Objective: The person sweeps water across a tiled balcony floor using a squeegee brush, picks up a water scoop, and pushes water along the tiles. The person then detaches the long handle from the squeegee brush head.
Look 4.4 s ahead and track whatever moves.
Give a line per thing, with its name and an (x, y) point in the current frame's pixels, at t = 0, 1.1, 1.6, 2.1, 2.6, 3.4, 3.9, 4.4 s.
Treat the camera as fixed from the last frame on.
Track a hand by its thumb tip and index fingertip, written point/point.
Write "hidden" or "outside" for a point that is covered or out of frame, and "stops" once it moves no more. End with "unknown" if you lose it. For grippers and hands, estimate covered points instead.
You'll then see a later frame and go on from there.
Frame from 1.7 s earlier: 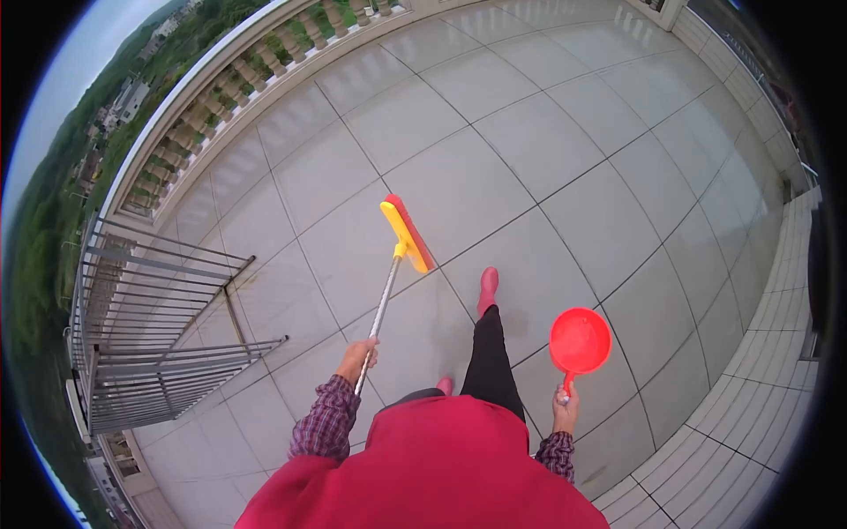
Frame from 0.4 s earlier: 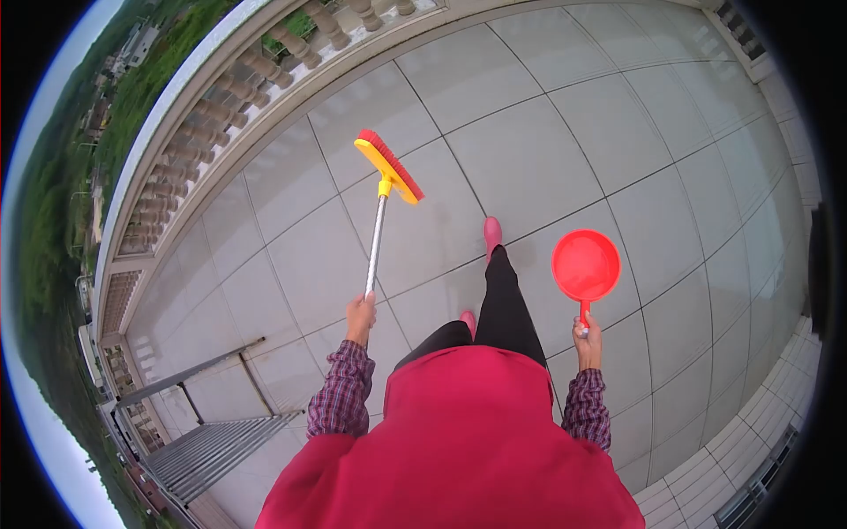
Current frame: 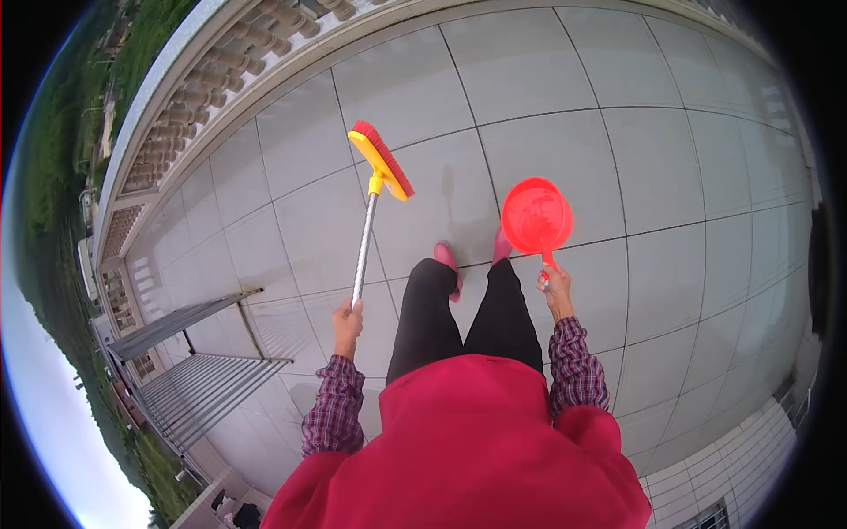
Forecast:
yellow long-handled squeegee brush: (376, 181) (346, 83) (411, 13) outside outside outside outside outside
red plastic water scoop: (537, 218) (487, 75) outside outside outside outside outside outside
left hand: (360, 302)/(361, 302) (330, 176)/(334, 180) (360, 83)/(362, 84) (357, 34)/(357, 37) (364, 20)/(361, 21) (382, 14)/(381, 16) (384, 2)/(384, 5) outside/(396, 2)
right hand: (544, 263)/(544, 263) (503, 108)/(503, 112) outside outside outside outside outside outside

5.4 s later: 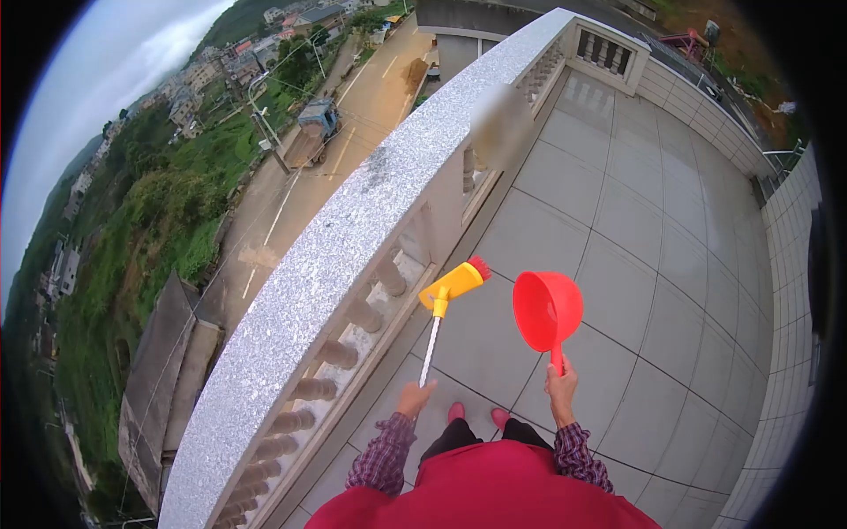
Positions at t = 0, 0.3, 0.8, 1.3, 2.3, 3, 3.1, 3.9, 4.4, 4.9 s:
yellow long-handled squeegee brush: (441, 303) (468, 322) (478, 326) (479, 353) (599, 334) (676, 406) (683, 419) (704, 501) (713, 508) (718, 520)
red plastic water scoop: (548, 312) (574, 320) (600, 329) (609, 366) (663, 452) outside outside outside outside hidden
left hand: (432, 381)/(424, 392) (442, 406)/(440, 406) (434, 396)/(428, 393) (449, 399)/(448, 409) (559, 376)/(553, 378) (647, 408)/(641, 409) (658, 417)/(652, 417) (698, 489)/(695, 487) (706, 503)/(704, 502) (714, 516)/(713, 515)
right hand: (552, 365)/(554, 356) (568, 378)/(572, 367) (587, 389)/(594, 379) (593, 425)/(598, 414) (628, 461)/(624, 463) (601, 518)/(593, 517) (605, 523)/(598, 522) outside outside outside

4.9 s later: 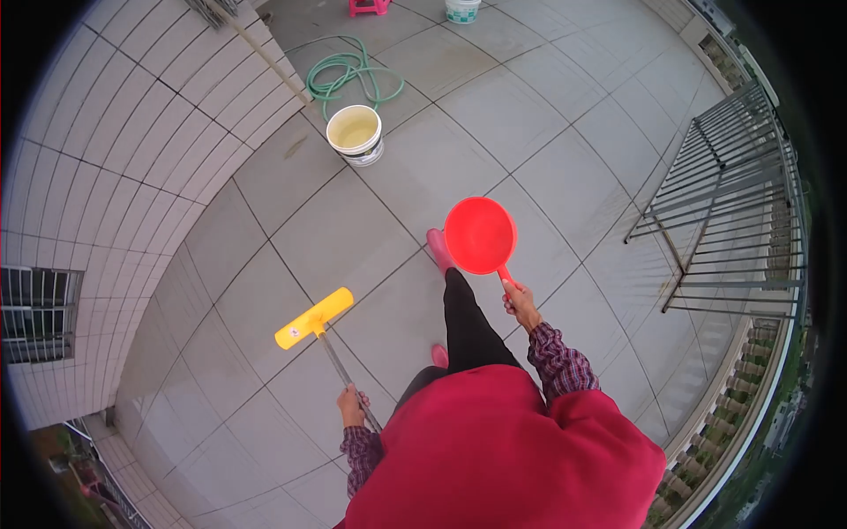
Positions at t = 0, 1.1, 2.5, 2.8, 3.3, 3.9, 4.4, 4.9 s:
yellow long-handled squeegee brush: (319, 328) (347, 208) (500, 62) (539, 74) (588, 70) (618, 86) (613, 198) (654, 160)
red plastic water scoop: (480, 237) (358, 118) (456, 59) (502, 65) (549, 73) (586, 97) (562, 206) (617, 171)
left hand: (349, 384)/(354, 389) (372, 257)/(376, 262) (453, 112)/(451, 113) (388, 142)/(371, 140) (507, 111)/(491, 113) (597, 119)/(593, 126) (564, 201)/(553, 203) (613, 203)/(607, 208)
right hand: (505, 282)/(504, 288) (377, 135)/(377, 139) (451, 88)/(453, 92) (480, 85)/(485, 88) (539, 87)/(541, 91) (586, 116)/(589, 119) (560, 220)/(558, 225) (612, 193)/(613, 196)

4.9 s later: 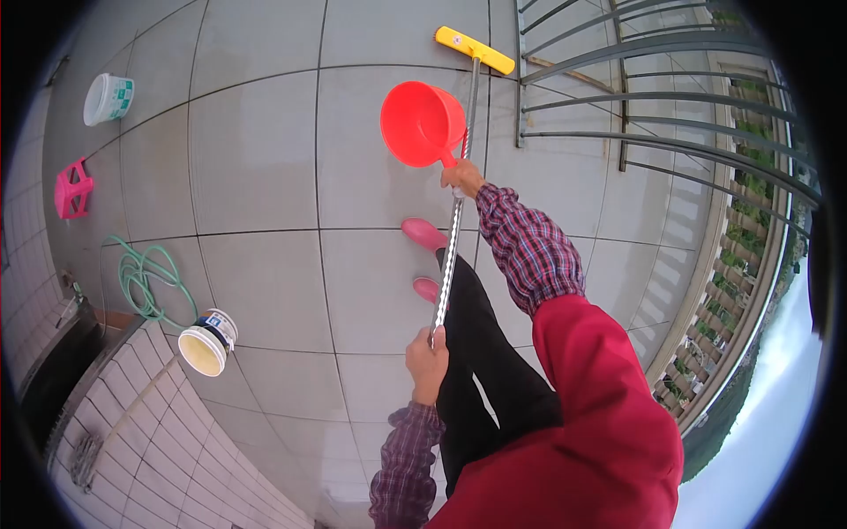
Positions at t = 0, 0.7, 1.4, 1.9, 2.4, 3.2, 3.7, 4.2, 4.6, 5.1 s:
yellow long-handled squeegee brush: (476, 56) (489, 281) (432, 244) (490, 275) (413, 329) (626, 342) (571, 361) (513, 382) (602, 376) (663, 354)
red plastic water scoop: (423, 126) (428, 356) (404, 345) (425, 350) (319, 378) (583, 320) (504, 353) (450, 386) (566, 358) (643, 336)
left hand: (440, 333)/(435, 343) (428, 502)/(424, 505) (461, 488)/(466, 491) (427, 516)/(417, 516) outside (502, 452)/(491, 452) (371, 490)/(354, 494) (339, 514)/(323, 521) (485, 470)/(467, 478) (609, 431)/(599, 437)
right hand: (441, 186)/(449, 183) (437, 396)/(440, 391) (437, 382)/(435, 376) (434, 407)/(435, 396) (324, 426)/(325, 418) (547, 350)/(549, 345) (465, 391)/(467, 383) (411, 422)/(412, 416) (533, 384)/(530, 378) (624, 353)/(620, 349)

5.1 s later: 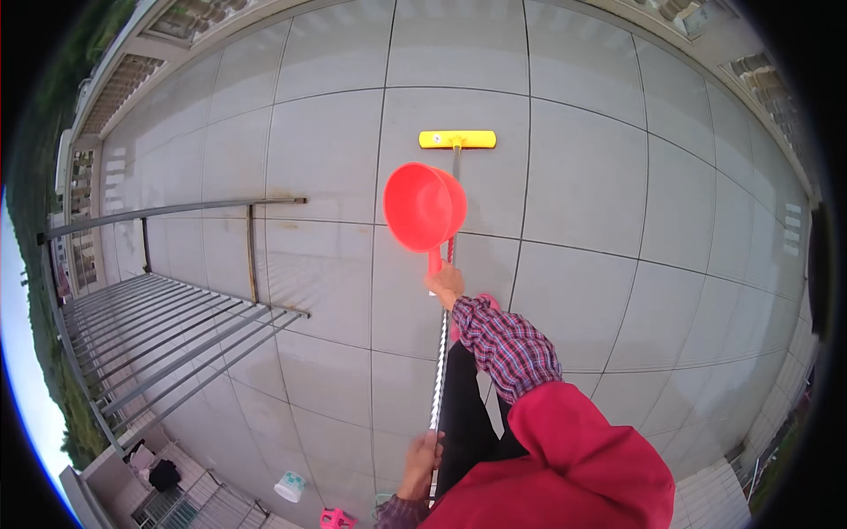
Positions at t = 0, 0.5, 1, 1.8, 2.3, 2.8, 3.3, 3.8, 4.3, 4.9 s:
yellow long-handled squeegee brush: (457, 144) (415, 28) (378, 63) outside outside outside outside outside outside outside
red plastic water scoop: (425, 209) (408, 81) (368, 140) (391, 4) outside (383, 4) outside outside outside outside
left hand: (433, 431)/(444, 438) (396, 260)/(410, 272) (330, 312)/(333, 344) (361, 67)/(363, 88) (366, 14)/(366, 31) outside/(316, 16) outside outside outside outside
right hand: (431, 275)/(433, 270) (406, 136)/(414, 137) (356, 188)/(366, 179) (379, 31)/(390, 30) (396, 2)/(404, 5) (362, 25)/(376, 31) outside outside/(372, 2) outside outside

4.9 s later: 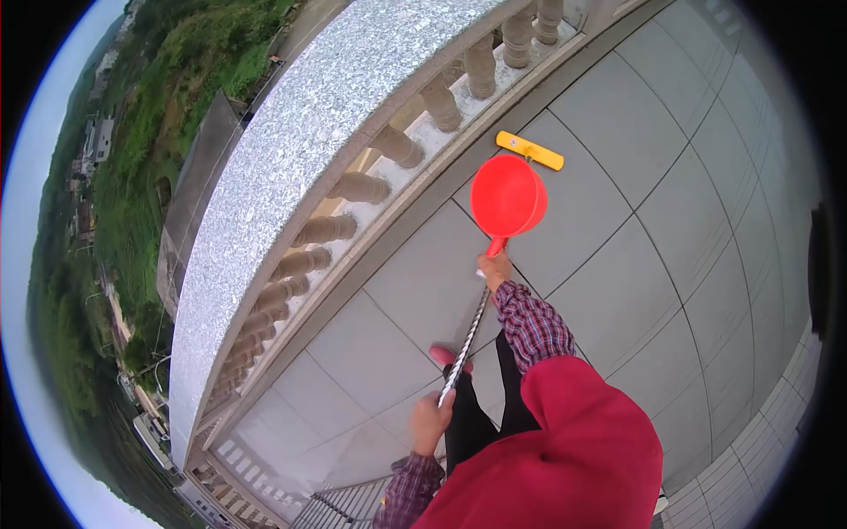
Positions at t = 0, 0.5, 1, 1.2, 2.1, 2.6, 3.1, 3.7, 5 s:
yellow long-handled squeegee brush: (528, 155) (559, 161) (532, 152) (556, 172) (566, 312) (568, 309) (580, 309) (588, 319) (590, 303)
red plastic water scoop: (508, 198) (578, 230) (559, 262) (593, 247) (523, 251) (526, 250) (536, 249) (539, 257) (529, 247)
left hand: (453, 394)/(443, 403) (435, 421)/(425, 420) (387, 451)/(383, 449) (345, 446)/(343, 444) (330, 359)/(325, 355) (336, 369)/(334, 365) (338, 371)/(335, 367) (342, 369)/(340, 365) (344, 373)/(343, 368)
right hand: (483, 259)/(490, 257) (513, 258)/(516, 258) (498, 280)/(489, 274) (518, 249)/(510, 242) (479, 311)/(477, 291) (486, 313)/(482, 294) (492, 311)/(492, 291) (489, 311)/(496, 296) (491, 309)/(492, 298)

